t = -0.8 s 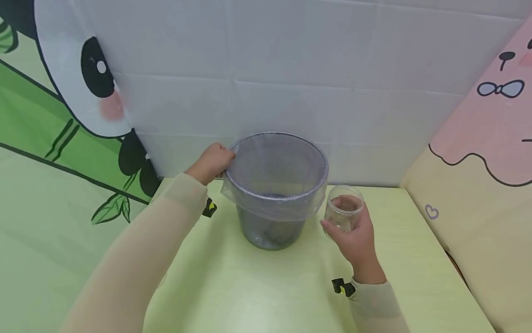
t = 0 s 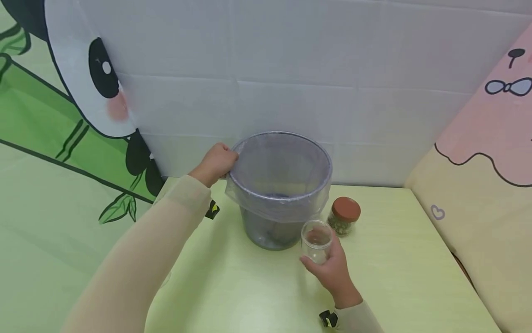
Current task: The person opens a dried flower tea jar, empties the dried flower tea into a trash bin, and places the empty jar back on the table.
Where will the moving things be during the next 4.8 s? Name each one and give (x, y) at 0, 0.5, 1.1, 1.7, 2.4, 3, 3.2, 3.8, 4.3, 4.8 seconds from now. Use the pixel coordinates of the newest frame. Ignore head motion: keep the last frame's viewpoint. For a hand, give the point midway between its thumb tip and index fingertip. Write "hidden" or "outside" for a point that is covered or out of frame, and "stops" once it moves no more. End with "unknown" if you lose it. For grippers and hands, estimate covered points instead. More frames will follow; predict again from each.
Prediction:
empty clear jar: (317, 241) (358, 245) (379, 226) (380, 218) (376, 220) stops
right hand: (299, 241) (342, 240) (365, 220) (366, 213) (364, 215) (366, 212) (373, 210) (394, 216) (377, 223) (358, 222)

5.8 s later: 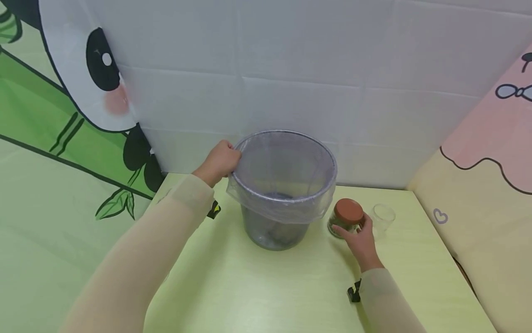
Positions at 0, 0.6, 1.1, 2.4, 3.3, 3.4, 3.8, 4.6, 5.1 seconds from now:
glass flower tea jar: (343, 222) (344, 222) (343, 222) (348, 234) (341, 242) (338, 242) (332, 245) (310, 256) (297, 272)
round brown jar lid: (349, 211) (349, 212) (348, 212) (354, 223) (346, 229) (343, 229) (335, 232) (306, 242) (285, 262)
left hand: (228, 155) (228, 155) (227, 156) (227, 155) (228, 156) (228, 156) (225, 146) (250, 198) (291, 267)
right hand: (340, 216) (337, 216) (334, 218) (338, 227) (328, 235) (326, 236) (319, 239) (295, 249) (278, 266)

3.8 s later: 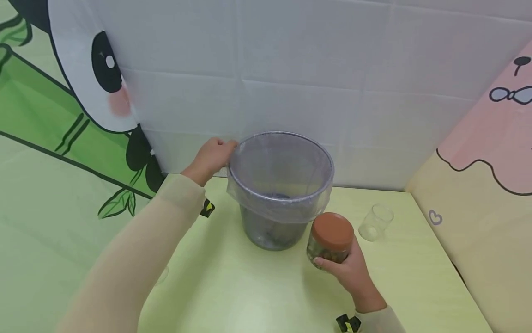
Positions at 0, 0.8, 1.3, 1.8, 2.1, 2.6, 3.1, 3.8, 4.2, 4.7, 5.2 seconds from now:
glass flower tea jar: (329, 243) (308, 254) (295, 269) (291, 281) (291, 278) (291, 263) (292, 275) (289, 277) (287, 279) (294, 279) (293, 272)
round brown jar lid: (332, 231) (304, 240) (284, 260) (277, 276) (277, 271) (280, 258) (279, 270) (274, 271) (271, 272) (279, 274) (276, 268)
left hand: (225, 147) (249, 197) (288, 264) (285, 284) (285, 272) (284, 254) (275, 287) (278, 271) (280, 281) (282, 308) (285, 269)
right hand: (316, 238) (292, 247) (276, 263) (265, 277) (264, 272) (267, 260) (267, 275) (266, 275) (265, 276) (265, 287) (265, 273)

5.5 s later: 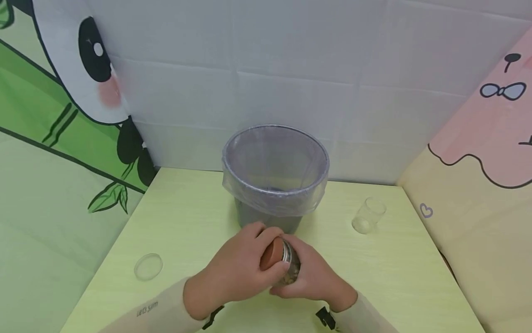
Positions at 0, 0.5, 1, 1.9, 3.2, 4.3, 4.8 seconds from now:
glass flower tea jar: (286, 262) (280, 260) (281, 261) (282, 258) (281, 258) (290, 250) (317, 237)
round brown jar lid: (269, 255) (236, 233) (210, 231) (202, 242) (195, 243) stops
left hand: (278, 250) (240, 228) (210, 230) (201, 246) (208, 148) (225, 151) (224, 148)
right hand: (263, 262) (265, 262) (267, 263) (268, 261) (267, 259) (276, 251) (303, 235)

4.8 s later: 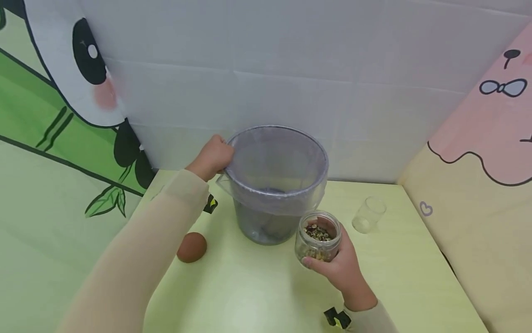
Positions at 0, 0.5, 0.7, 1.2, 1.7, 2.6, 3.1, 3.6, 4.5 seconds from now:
glass flower tea jar: (318, 239) (336, 214) (344, 197) (341, 154) (342, 121) (337, 125) (335, 122) stops
right hand: (303, 237) (322, 213) (328, 197) (328, 157) (331, 126) (330, 128) (329, 124) stops

